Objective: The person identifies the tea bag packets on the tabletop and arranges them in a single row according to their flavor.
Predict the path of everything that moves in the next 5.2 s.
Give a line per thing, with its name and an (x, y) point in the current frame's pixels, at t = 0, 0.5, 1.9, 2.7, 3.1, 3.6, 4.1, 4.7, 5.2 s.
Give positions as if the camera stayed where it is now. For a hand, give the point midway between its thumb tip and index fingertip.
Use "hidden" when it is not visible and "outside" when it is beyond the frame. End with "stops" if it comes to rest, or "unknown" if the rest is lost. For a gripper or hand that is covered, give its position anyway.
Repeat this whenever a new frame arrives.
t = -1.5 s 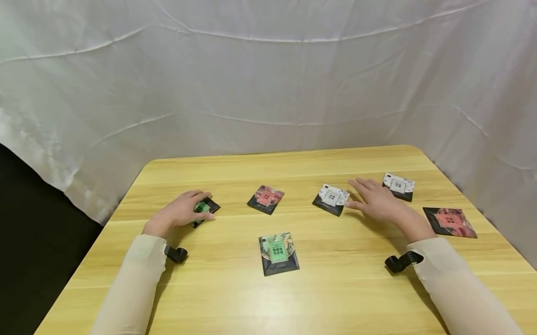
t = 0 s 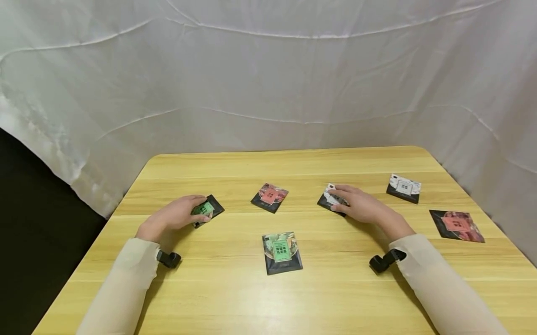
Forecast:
green and black tea packet: (206, 210) (201, 206) (200, 202) (197, 202) (200, 208) (200, 212) stops

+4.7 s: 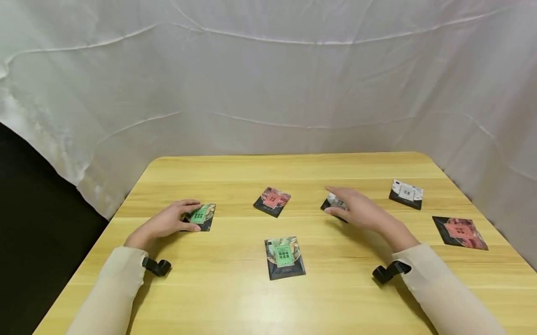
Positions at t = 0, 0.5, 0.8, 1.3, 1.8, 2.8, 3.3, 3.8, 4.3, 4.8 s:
green and black tea packet: (284, 257) (284, 257) (284, 257) (284, 257) (285, 257) (282, 256) (275, 252) (265, 247) (257, 242) (247, 234)
right hand: (326, 198) (308, 211) (301, 224) (287, 248) (281, 261) (277, 262) (269, 257) (259, 250) (252, 245) (243, 237)

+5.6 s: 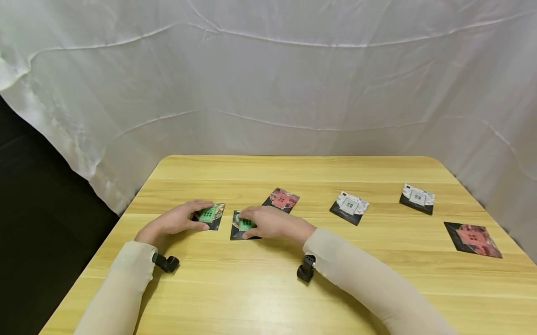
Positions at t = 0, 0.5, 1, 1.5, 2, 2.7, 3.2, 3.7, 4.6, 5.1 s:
green and black tea packet: (247, 224) (242, 218) (236, 217) stops
right hand: (240, 226) (236, 219) (231, 218) (230, 217) (235, 211) (262, 199) (271, 201) (273, 204) (272, 206) (270, 212)

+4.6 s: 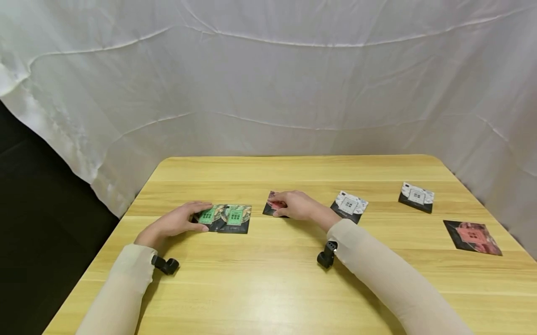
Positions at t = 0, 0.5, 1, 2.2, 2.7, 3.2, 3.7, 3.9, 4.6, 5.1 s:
red and black tea packet: (280, 205) (277, 209) (277, 212) (272, 220) stops
right hand: (271, 207) (270, 213) (269, 216) (264, 224) (267, 219) (289, 213) (325, 210) (339, 210) (389, 211) (422, 212)

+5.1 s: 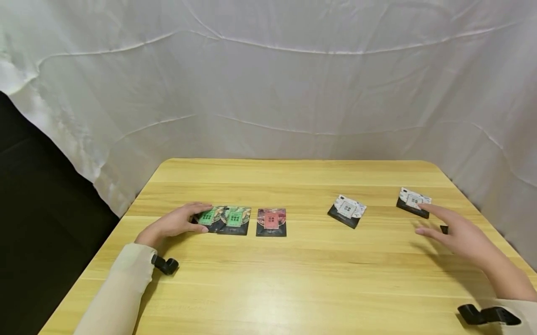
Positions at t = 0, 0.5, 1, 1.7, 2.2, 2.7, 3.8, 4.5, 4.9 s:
red and black tea packet: (469, 242) (469, 242) (469, 242) (470, 242) (462, 239) (451, 238) (424, 237) (407, 239) (393, 240)
right hand: (419, 216) (441, 223) (453, 229) (462, 235) (454, 232) (445, 231) (414, 232) (399, 234) (385, 235)

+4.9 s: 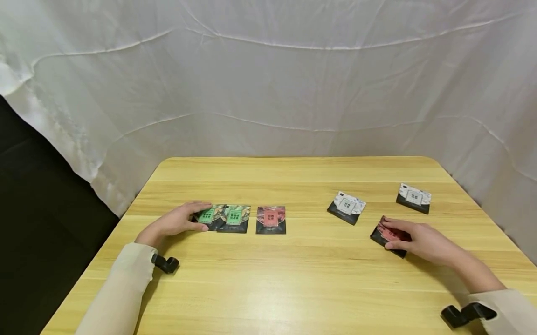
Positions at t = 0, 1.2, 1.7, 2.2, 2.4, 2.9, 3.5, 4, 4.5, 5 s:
red and black tea packet: (392, 236) (362, 242) (351, 239) (340, 235) (336, 233) (328, 228) (322, 225) (318, 223) (311, 221) (302, 220)
right hand: (384, 232) (353, 238) (341, 236) (330, 234) (327, 232) (319, 228) (315, 225) (310, 224) (301, 221) (293, 220)

